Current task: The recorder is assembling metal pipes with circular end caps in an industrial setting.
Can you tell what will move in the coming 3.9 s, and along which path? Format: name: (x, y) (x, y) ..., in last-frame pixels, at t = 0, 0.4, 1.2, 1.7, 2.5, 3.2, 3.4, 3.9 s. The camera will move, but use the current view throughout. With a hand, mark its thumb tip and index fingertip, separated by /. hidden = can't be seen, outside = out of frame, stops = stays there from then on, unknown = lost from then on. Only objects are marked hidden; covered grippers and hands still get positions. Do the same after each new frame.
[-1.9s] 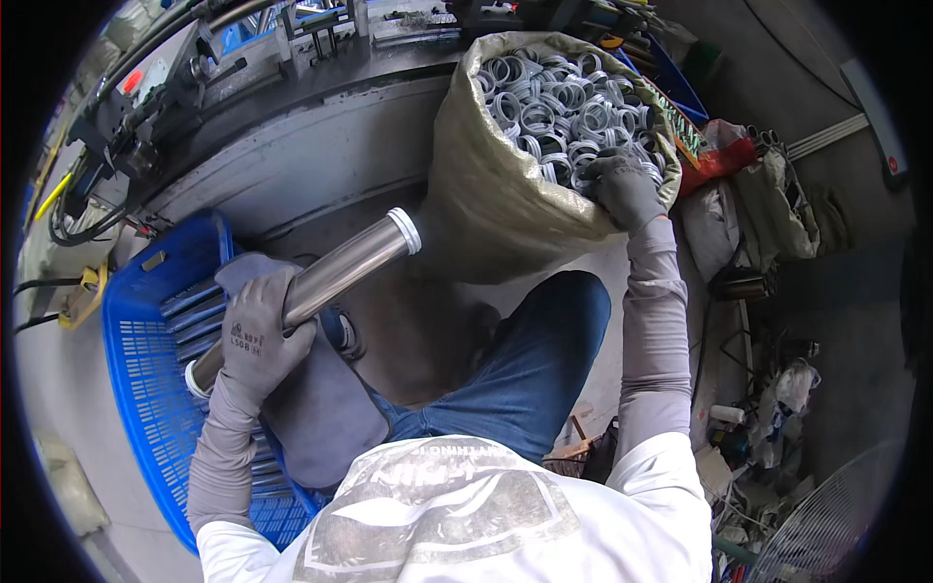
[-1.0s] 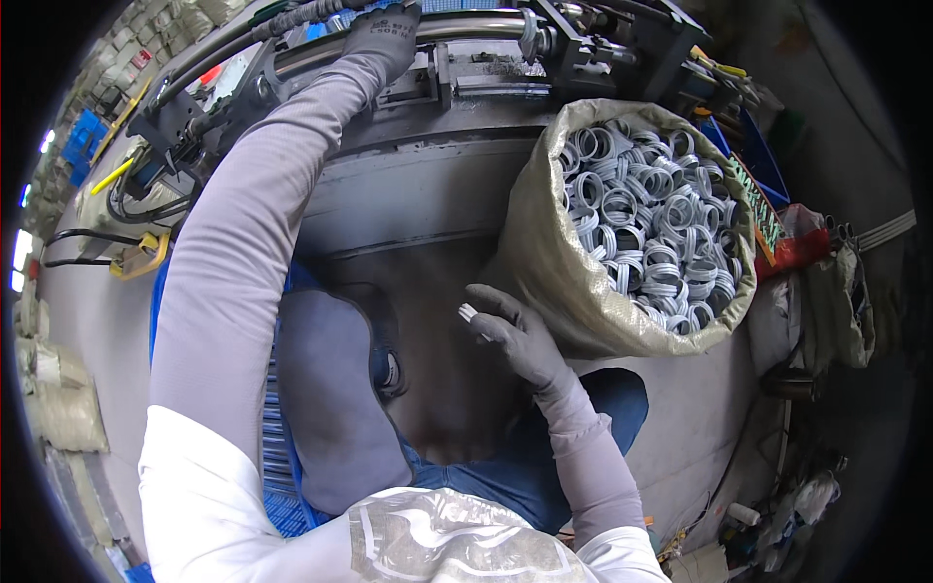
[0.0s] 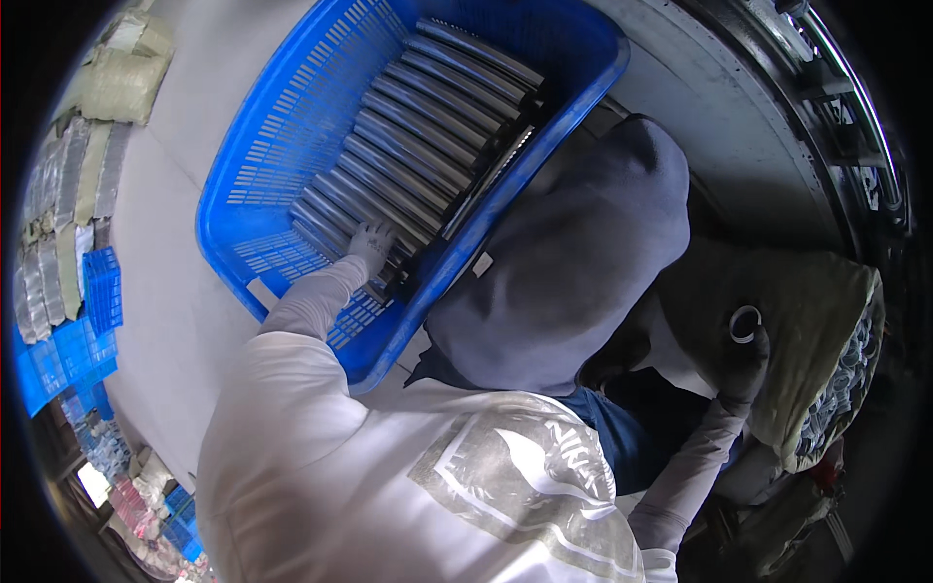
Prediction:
steel pipe: (359, 242) (380, 196) (684, 266) (676, 264) (822, 140) (707, 269) (705, 278) (703, 268)
white ring end cap: (745, 324) (751, 321) (734, 325) (724, 319) (721, 221) (548, 165) (558, 158) (546, 164)
white ring end cap: hidden hidden hidden hidden hidden (787, 401) (775, 375) (782, 359)
left hand: (381, 246)/(388, 228) (412, 202)/(412, 188) (702, 313)/(739, 285) (694, 323)/(734, 295) (853, 118)/(848, 91) (698, 299)/(750, 269) (694, 308)/(745, 280) (701, 299)/(744, 269)
right hand: (752, 330)/(745, 308) (755, 310)/(753, 283) (764, 334)/(761, 303) (756, 322)/(747, 300) (836, 388)/(847, 386) (771, 403)/(818, 387) (744, 375)/(785, 335) (787, 368)/(791, 318)

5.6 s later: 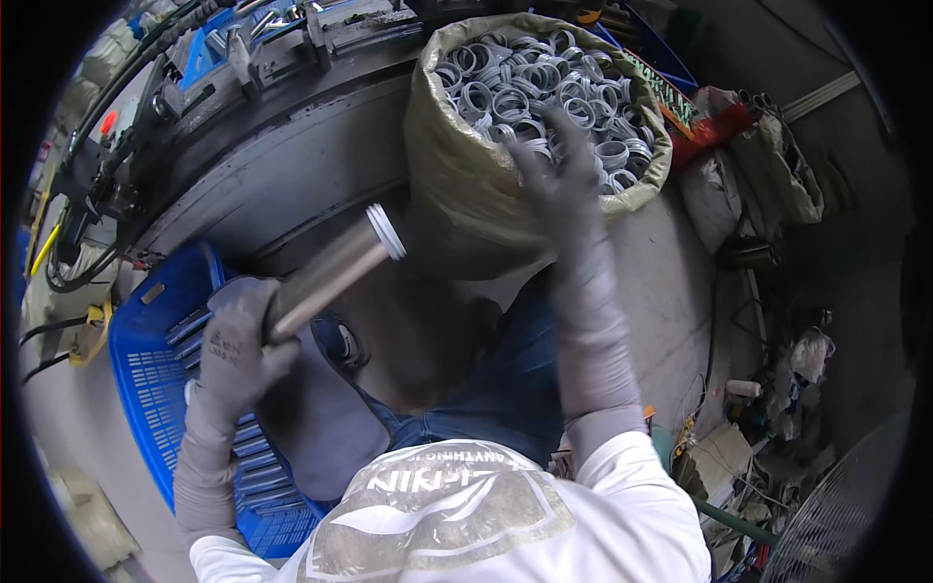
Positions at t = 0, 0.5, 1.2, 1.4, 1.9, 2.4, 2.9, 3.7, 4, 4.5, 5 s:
steel pipe: (292, 309) (256, 42) (279, 32) stops
white ring end cap: (192, 394) (143, 144) (176, 95) stops
white ring end cap: (385, 232) outside outside stops
left hand: (288, 347)/(280, 281) (263, 57)/(265, 20) (357, 41)/(335, 4) (466, 113)/(417, 115) (417, 150)/(436, 141) (427, 80)/(383, 70) (431, 73)/(431, 81) (482, 78)/(487, 49) (515, 92)/(525, 64) (458, 115)/(493, 104) (466, 24)/(454, 15)
right hand: (509, 144)/(539, 111) (564, 160)/(569, 122) (615, 152)/(643, 120) (635, 158)/(658, 137) (508, 232)/(506, 193) (631, 85)/(645, 94) (605, 93)/(611, 91) (533, 64)/(557, 65) (537, 105)/(536, 90) (537, 149)/(531, 97) (595, 37)/(606, 26)

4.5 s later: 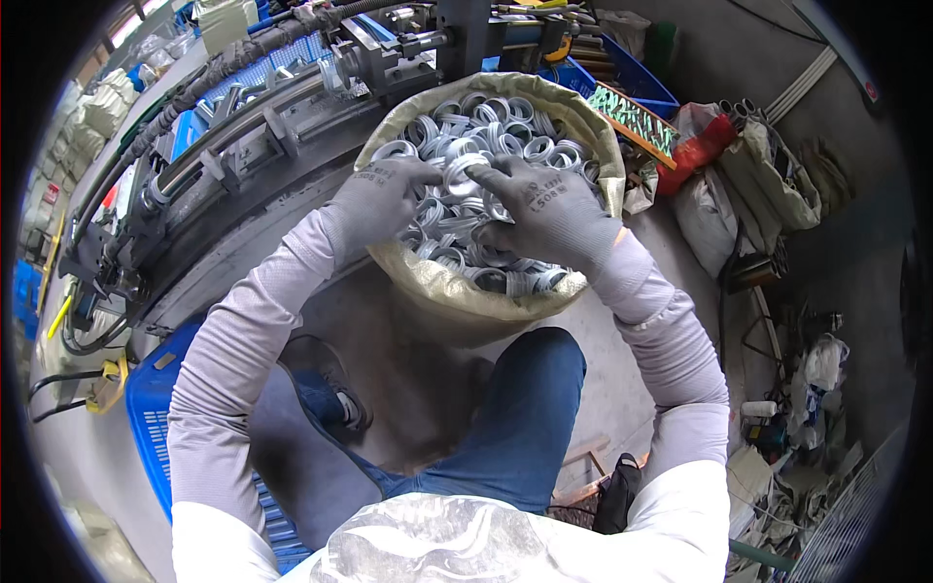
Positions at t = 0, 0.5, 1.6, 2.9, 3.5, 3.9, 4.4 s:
woven sack of ring caps: (493, 204) (493, 209) (488, 240) (488, 213) (499, 202) (500, 196) (492, 205)
left hand: (409, 199)/(446, 180) (418, 90)/(406, 81) (401, 140)/(401, 142) (356, 219)/(366, 218) (593, 257)/(582, 220) (625, 273)/(629, 261) (572, 328)/(583, 312)
right hand: (486, 228)/(476, 171) (554, 78)/(565, 63) (532, 105)/(528, 104) (599, 147)/(595, 147) (626, 140)/(636, 156) (623, 188)/(621, 175) (625, 199)/(627, 202)

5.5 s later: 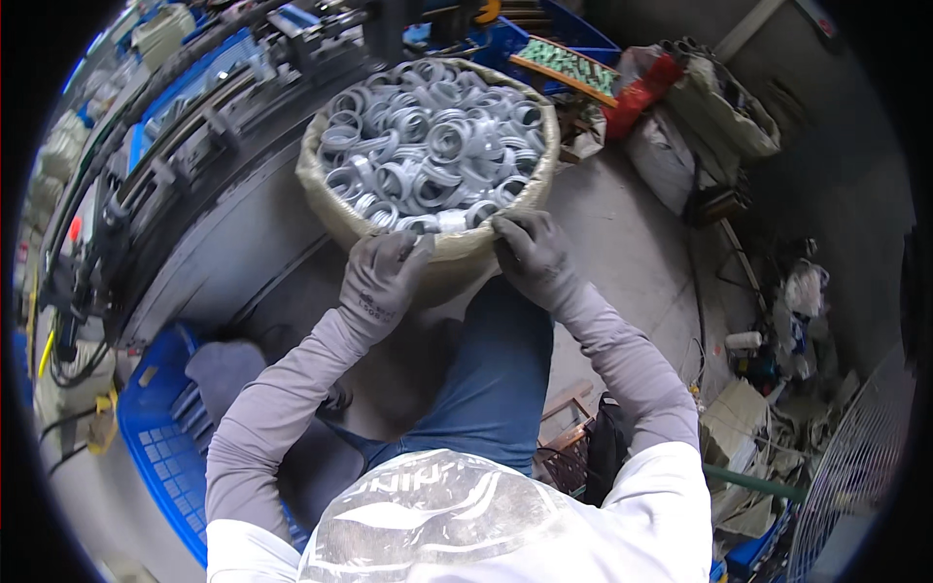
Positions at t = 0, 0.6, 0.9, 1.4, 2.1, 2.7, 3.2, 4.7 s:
woven sack of ring caps: (430, 168) (433, 171) (436, 170) (436, 169) (421, 175) (429, 163) (427, 160) (424, 202)
left hand: (414, 264)/(431, 239) (368, 217)/(343, 216) (327, 209)/(329, 206) (322, 214)/(324, 211) (295, 163)/(296, 169) (463, 245)/(472, 195) (485, 190)/(470, 141) (276, 464)/(266, 459)
right hand: (498, 247)/(497, 227) (489, 243)/(489, 233) (493, 251)/(499, 244) (490, 254)/(491, 242) (557, 140)/(554, 141) (557, 133)/(568, 132) (556, 162)/(564, 150) (432, 375)/(427, 369)

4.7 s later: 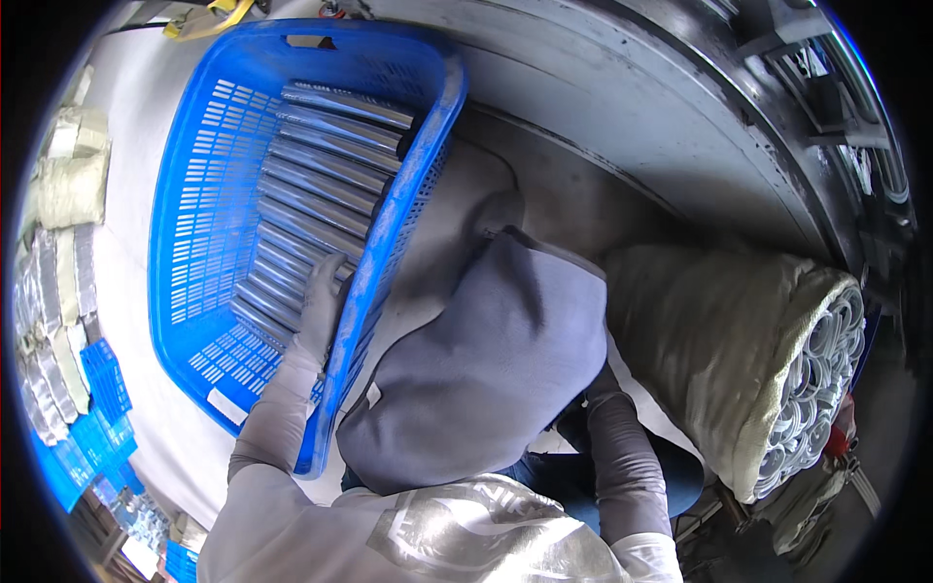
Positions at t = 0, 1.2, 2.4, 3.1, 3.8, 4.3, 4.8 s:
steel pipe: hidden hidden (305, 238) hidden hidden (281, 215) (493, 372)
left hand: (346, 278)/(339, 257) (347, 270)/(369, 273) (347, 283)/(348, 266) (320, 275)/(317, 250) (309, 241)/(305, 214) (321, 229)/(301, 183) (555, 386)/(586, 370)
right hand: (543, 357)/(543, 342) (576, 249)/(586, 241) (766, 497)/(787, 486) (805, 417)/(813, 397) (788, 464)/(814, 449) (815, 458)/(835, 448) (728, 425)/(727, 402)

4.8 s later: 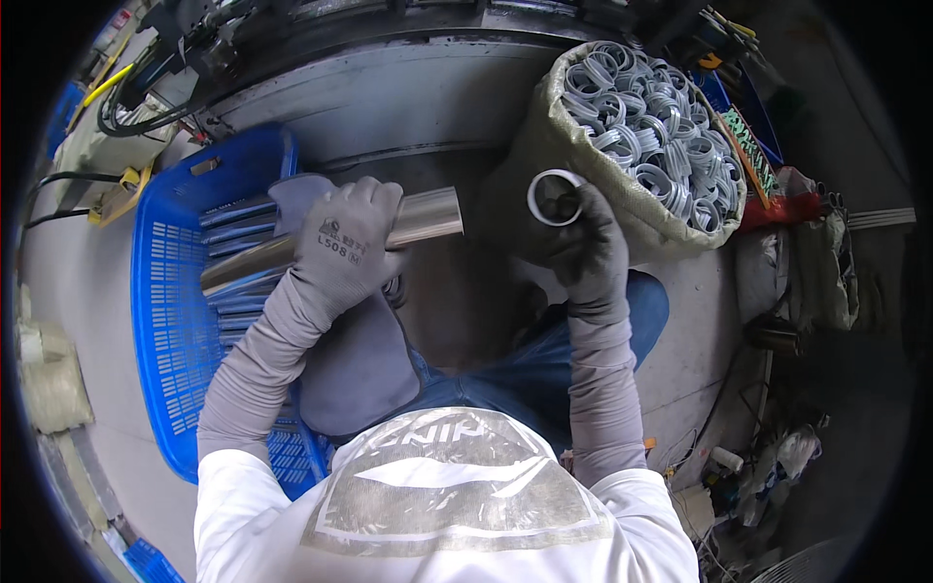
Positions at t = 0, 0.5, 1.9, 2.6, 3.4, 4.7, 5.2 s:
steel pipe: (335, 242) (335, 243) (252, 114) (366, 217) (370, 222) (359, 232) (365, 229)
white ring end cap: (554, 197) (492, 204) (448, 196) (231, 271) (224, 271) (219, 279) (223, 273)
white ring end cap: hidden hidden hidden (618, 173) (518, 196) (484, 204) (488, 204)
left hand: (393, 243)/(388, 206) (395, 253)/(399, 206) (197, 83)/(230, 41) (387, 233)/(389, 183) (395, 239)/(389, 196) (357, 253)/(362, 197) (363, 254)/(368, 195)
right hand: (581, 195)/(562, 184) (512, 217)/(500, 206) (646, 148)/(662, 134) (645, 172)/(640, 133) (524, 196)/(522, 160) (678, 223)/(691, 193) (680, 161)/(688, 149)

